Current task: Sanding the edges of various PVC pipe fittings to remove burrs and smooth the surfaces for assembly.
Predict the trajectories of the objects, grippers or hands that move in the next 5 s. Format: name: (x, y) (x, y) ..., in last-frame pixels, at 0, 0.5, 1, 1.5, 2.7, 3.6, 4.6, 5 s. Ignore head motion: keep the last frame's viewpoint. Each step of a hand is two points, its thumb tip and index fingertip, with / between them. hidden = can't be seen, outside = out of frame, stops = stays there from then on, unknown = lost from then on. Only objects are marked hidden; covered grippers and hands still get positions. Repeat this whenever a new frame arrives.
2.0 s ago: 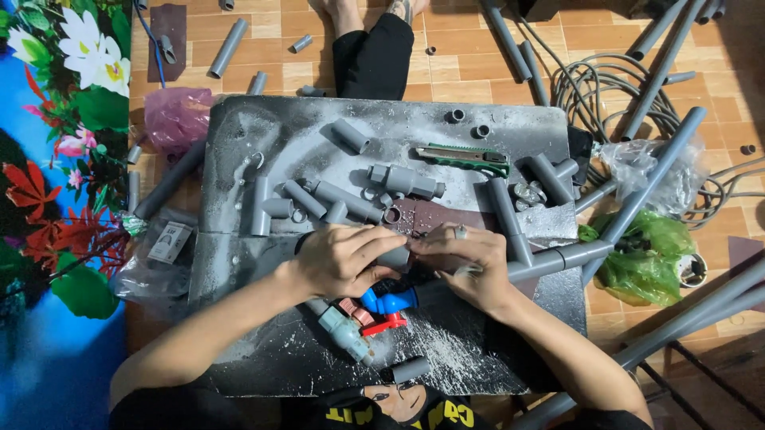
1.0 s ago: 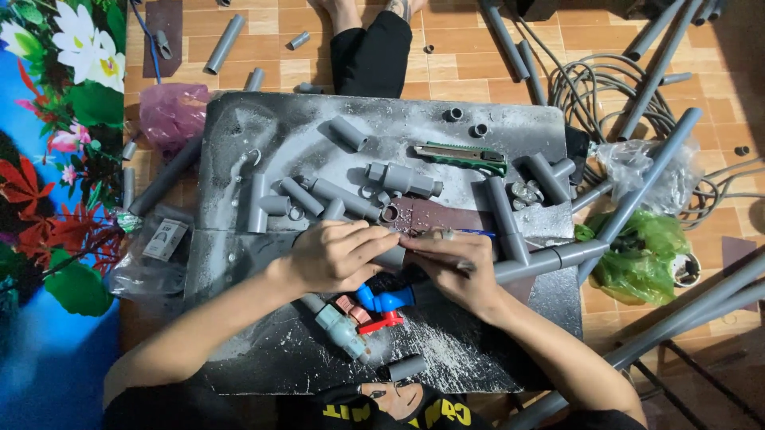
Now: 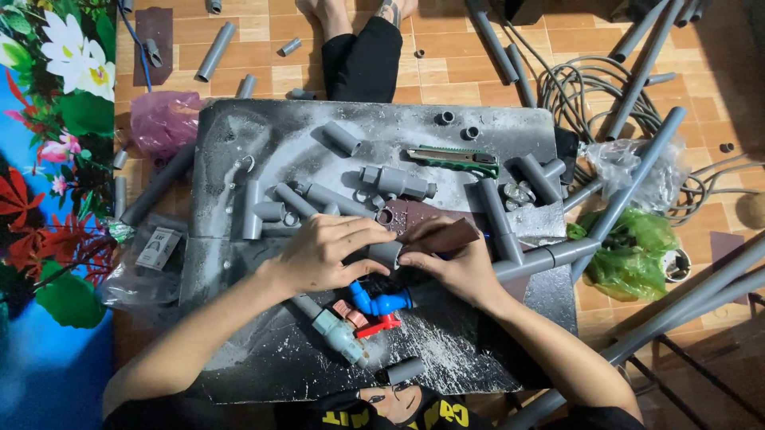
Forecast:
gray PVC pipe fitting: (380, 253) (381, 263) (373, 268) (379, 250) (345, 216) (349, 210) (356, 217) (349, 211)
folded maroon sandpaper: (447, 239) (437, 276) (425, 302) (451, 252) (419, 218) stops
green utility knife: (453, 159) (453, 159) (453, 159) (453, 159) (453, 159) (438, 178) (451, 187) (435, 214)
left hand: (388, 264)/(390, 241) (391, 272)/(392, 248) (387, 281)/(386, 261) (391, 263)/(389, 237) (364, 234)/(353, 205) (369, 222)/(369, 192) (370, 227)/(377, 194) (355, 218)/(366, 194)
right hand: (398, 260)/(410, 257) (410, 253)/(401, 253) (401, 266)/(392, 261) (398, 259)/(414, 253) (428, 215)/(446, 170) (473, 195)/(450, 186) (462, 212)/(452, 198) (437, 227)/(429, 205)

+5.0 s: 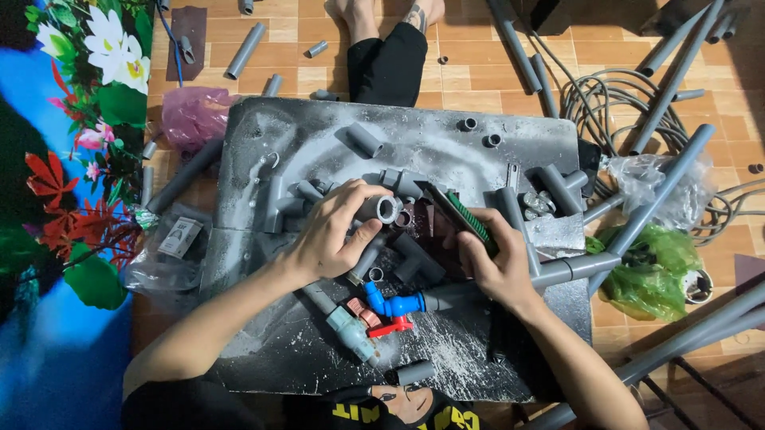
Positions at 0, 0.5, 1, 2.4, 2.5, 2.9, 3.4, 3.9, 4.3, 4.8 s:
gray PVC pipe fitting: (377, 209) (374, 208) (370, 220) (374, 237) stops
green utility knife: (461, 217) (466, 213) (428, 248) (429, 261) (428, 261) stops
left hand: (382, 216)/(393, 193) (381, 214)/(390, 195) (405, 264)/(385, 211) (407, 270)/(376, 227) (407, 269)/(378, 227) (404, 268)/(377, 227) (410, 273)/(379, 224) (409, 265)/(378, 222) (407, 265)/(378, 224) (411, 271)/(379, 222)
right hand: (461, 230)/(455, 209) (474, 235)/(461, 203) (447, 266)/(425, 230) (435, 279)/(414, 253) (435, 278)/(414, 252) (435, 277)/(414, 252) (438, 277)/(420, 252) stops

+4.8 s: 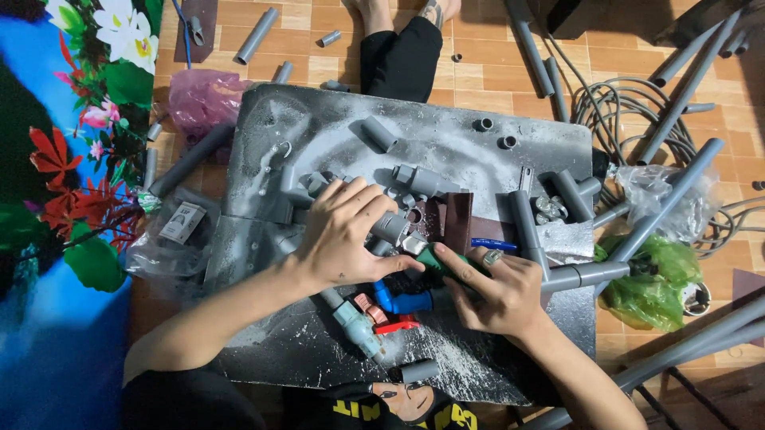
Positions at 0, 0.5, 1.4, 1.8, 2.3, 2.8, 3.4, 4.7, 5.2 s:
left hand: (426, 268)/(394, 216) (422, 267)/(396, 219) (424, 260)/(390, 211) (426, 261)/(394, 213) (421, 261)/(392, 216) (422, 271)/(394, 233) (430, 287)/(389, 242) (431, 274)/(388, 242) (437, 274)/(392, 242)
right hand: (453, 276)/(435, 250) (448, 275)/(433, 251) (451, 274)/(436, 246) (453, 272)/(439, 247) (452, 266)/(437, 243) (453, 274)/(437, 249) (439, 292)/(421, 266) (443, 286)/(427, 261) (444, 283)/(430, 258)

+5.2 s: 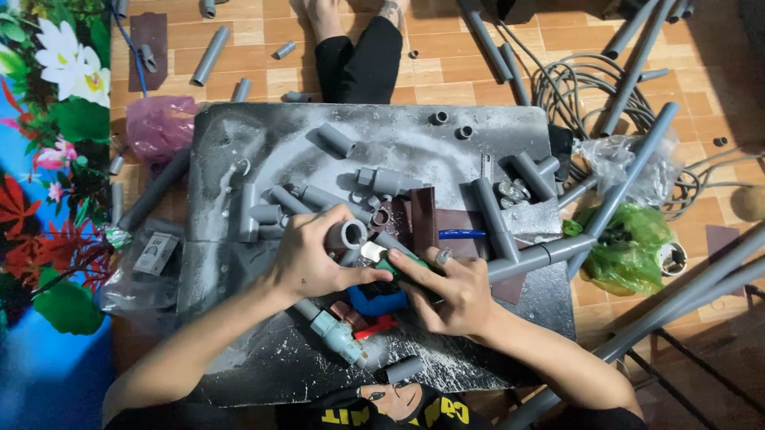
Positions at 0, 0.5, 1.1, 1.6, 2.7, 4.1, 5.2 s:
gray PVC pipe fitting: (345, 235) (345, 230) (340, 244) (346, 251) (336, 229) (342, 226) (331, 212)
green utility knife: (404, 270) (409, 253) (439, 215) (440, 216) (435, 208) (438, 210) (448, 201)
left hand: (397, 273)/(351, 247) (391, 259)/(353, 235) (370, 243)/(343, 245) (374, 249)/(344, 240) (358, 230)/(335, 216) (364, 225)/(342, 214) (352, 215)/(333, 194)
right hand: (407, 281)/(389, 258) (413, 266)/(407, 232) (438, 224)/(441, 199) (438, 226)/(441, 199) (430, 222)/(430, 192) (433, 221)/(435, 191) (444, 211)/(444, 181)

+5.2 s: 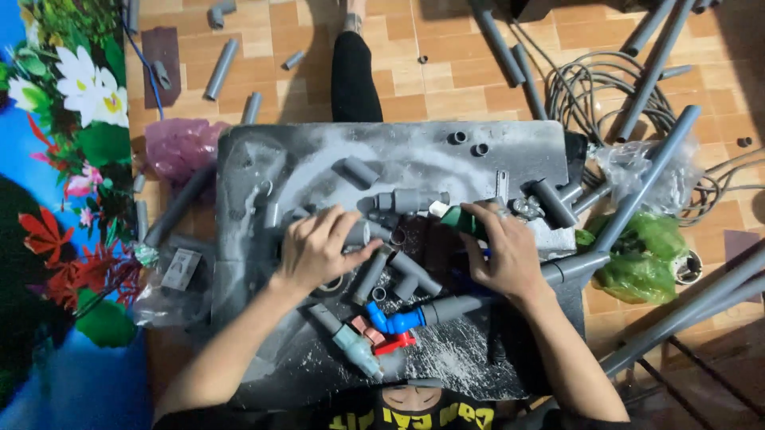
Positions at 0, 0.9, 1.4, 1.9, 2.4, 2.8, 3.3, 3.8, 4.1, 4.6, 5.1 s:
gray PVC pipe fitting: (354, 233) (356, 243) (366, 257) (364, 262) (363, 265) (367, 257) (366, 259) (366, 264) (363, 263) (363, 264) (361, 268)
green utility knife: (466, 221) (425, 271) (415, 277) stops
left hand: (374, 236)/(355, 216) (365, 257)/(368, 227) (393, 285)/(369, 246) (399, 287)/(367, 256) (400, 278)/(364, 262) (400, 286)/(372, 253) (399, 279)/(370, 260) (402, 287)/(368, 266) (396, 274)/(361, 266) (395, 281)/(359, 270) (395, 284)/(354, 276)
right hand: (463, 230)/(463, 202) (414, 282)/(412, 244) (406, 286)/(398, 257) (405, 292)/(412, 274) (408, 281)/(417, 273) (405, 283)/(414, 276) (405, 285)/(417, 277) (408, 281)/(417, 277) (403, 283)/(415, 275) stops

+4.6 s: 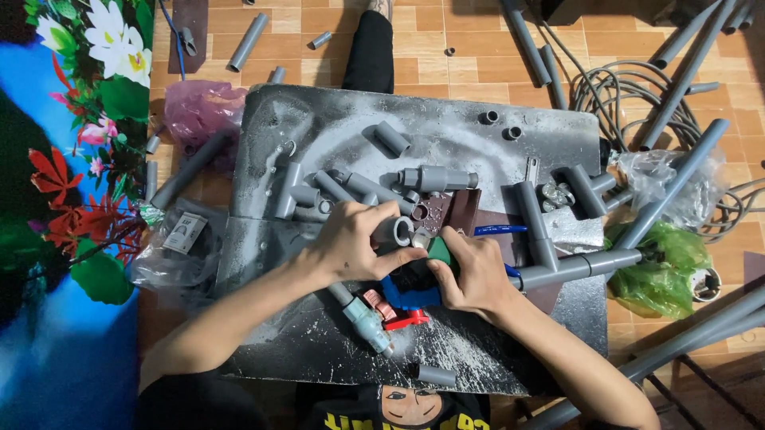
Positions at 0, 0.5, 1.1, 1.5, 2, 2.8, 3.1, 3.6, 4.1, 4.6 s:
left hand: (426, 253)/(386, 239) (427, 255)/(382, 244) (422, 253)/(381, 247) (421, 242)/(392, 211) (433, 270)/(409, 212) (430, 250)/(393, 232) (430, 251)/(389, 237) (431, 257)/(391, 240) (424, 253)/(385, 243) (429, 257)/(384, 243)
right hand: (431, 262)/(440, 256) (432, 264)/(440, 258) (428, 262)/(439, 254) (444, 252)/(455, 252) (438, 259)/(443, 253) (432, 261)/(439, 255) stops

